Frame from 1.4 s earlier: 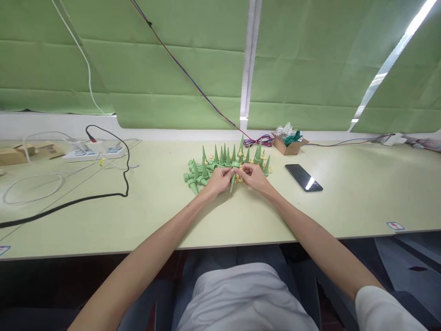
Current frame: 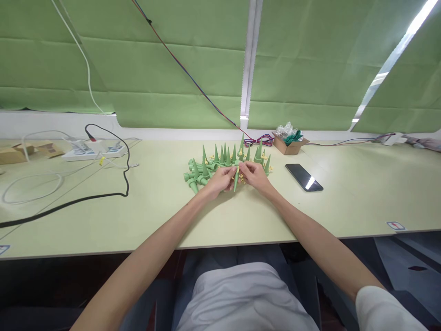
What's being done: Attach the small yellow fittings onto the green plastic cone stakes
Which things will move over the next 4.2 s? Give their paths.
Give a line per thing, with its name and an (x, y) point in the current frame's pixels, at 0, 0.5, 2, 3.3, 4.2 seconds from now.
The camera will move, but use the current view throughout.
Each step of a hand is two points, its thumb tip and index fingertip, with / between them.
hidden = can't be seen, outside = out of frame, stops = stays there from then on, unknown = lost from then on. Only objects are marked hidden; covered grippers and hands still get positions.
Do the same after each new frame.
left hand: (242, 166)/(242, 176) (244, 168)/(243, 178) (244, 167)/(246, 175) (244, 171)/(247, 175) (240, 169)/(238, 160)
right hand: (238, 164)/(243, 174) (241, 163)/(246, 172) (242, 163)/(245, 172) (241, 164)/(245, 172) (245, 158)/(246, 171)

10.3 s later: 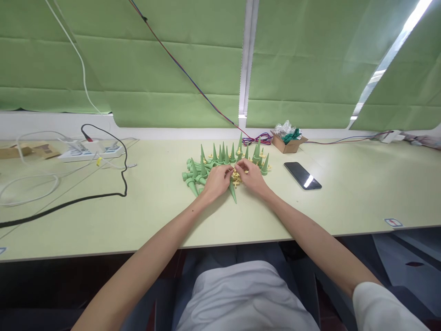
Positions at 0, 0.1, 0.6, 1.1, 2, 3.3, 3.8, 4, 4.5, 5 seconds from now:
green plastic cone stake: (232, 190) (232, 190) (233, 190) (233, 189) (231, 184) (230, 177) stops
left hand: (232, 170)/(235, 176) (232, 170)/(235, 176) (233, 175)/(235, 177) (232, 176)/(236, 178) (228, 169)/(232, 167) (235, 176)/(237, 168) (234, 175)/(235, 167) (233, 173)/(232, 165) (234, 175)/(234, 168) (236, 176)/(236, 168)
right hand: (235, 166)/(236, 170) (236, 166)/(237, 170) (240, 163)/(240, 167) (239, 164)/(239, 168) (236, 166)/(239, 173) (235, 165)/(238, 173) (237, 162)/(240, 174) (235, 167)/(236, 171) (236, 167)/(242, 176) (237, 164)/(244, 178)

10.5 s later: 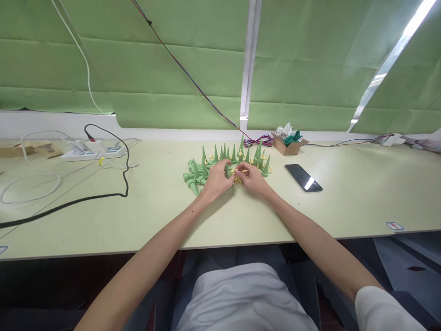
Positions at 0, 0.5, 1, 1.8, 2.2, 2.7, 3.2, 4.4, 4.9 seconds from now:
right hand: (236, 171)/(236, 172) (237, 171)/(239, 177) (238, 169)/(245, 179) stops

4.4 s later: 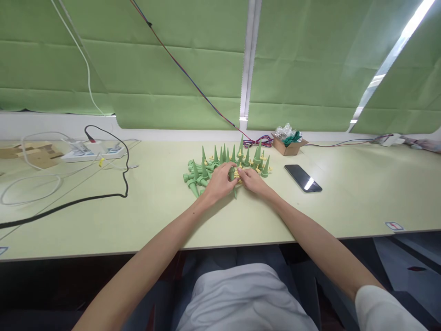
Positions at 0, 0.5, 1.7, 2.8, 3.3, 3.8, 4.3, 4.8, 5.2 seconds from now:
green plastic cone stake: (232, 177) (227, 170) (226, 168) (231, 169) (234, 168) (236, 169) (251, 167) hidden hidden
small yellow fitting: (236, 171) (234, 168) (228, 165) (229, 166) (230, 165) hidden hidden hidden hidden
left hand: (237, 177)/(238, 169) (234, 170)/(231, 163) (229, 172)/(232, 163) (230, 173)/(233, 168) (233, 173)/(235, 167) (235, 175)/(232, 166) (237, 177)/(238, 174) (238, 178)/(240, 180) (239, 178)/(240, 182)
right hand: (236, 167)/(245, 181) (236, 165)/(242, 180) (235, 172)/(239, 178) (238, 167)/(239, 171) (243, 161)/(244, 165) (245, 157)/(246, 165) (254, 154)/(257, 166) (249, 159)/(250, 167) (248, 160)/(247, 167)

